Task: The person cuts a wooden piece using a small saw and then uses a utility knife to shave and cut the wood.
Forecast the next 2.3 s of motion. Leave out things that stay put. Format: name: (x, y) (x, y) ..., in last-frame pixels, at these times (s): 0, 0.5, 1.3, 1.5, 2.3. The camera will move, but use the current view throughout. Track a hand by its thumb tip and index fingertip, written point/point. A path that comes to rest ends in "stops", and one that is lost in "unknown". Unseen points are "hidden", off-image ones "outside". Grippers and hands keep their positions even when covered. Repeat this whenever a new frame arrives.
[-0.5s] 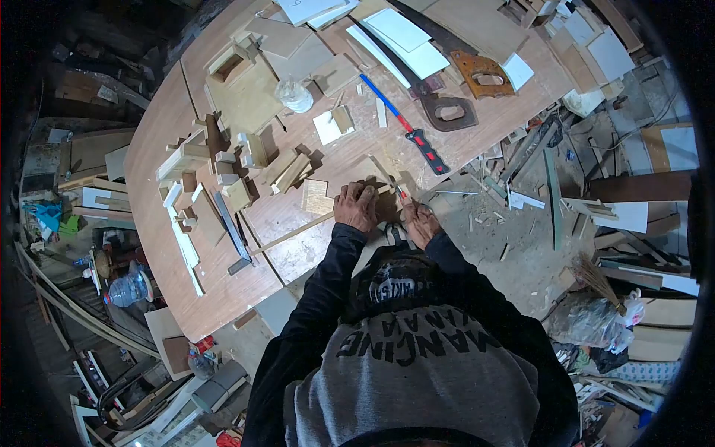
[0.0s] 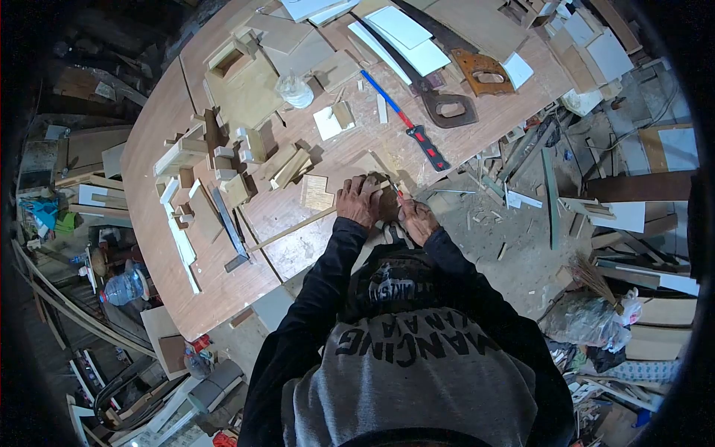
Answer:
right hand: (400, 205)/(401, 209) (411, 198)/(408, 215) (396, 206)/(399, 208) (397, 215)/(397, 203) (410, 221)/(408, 210)

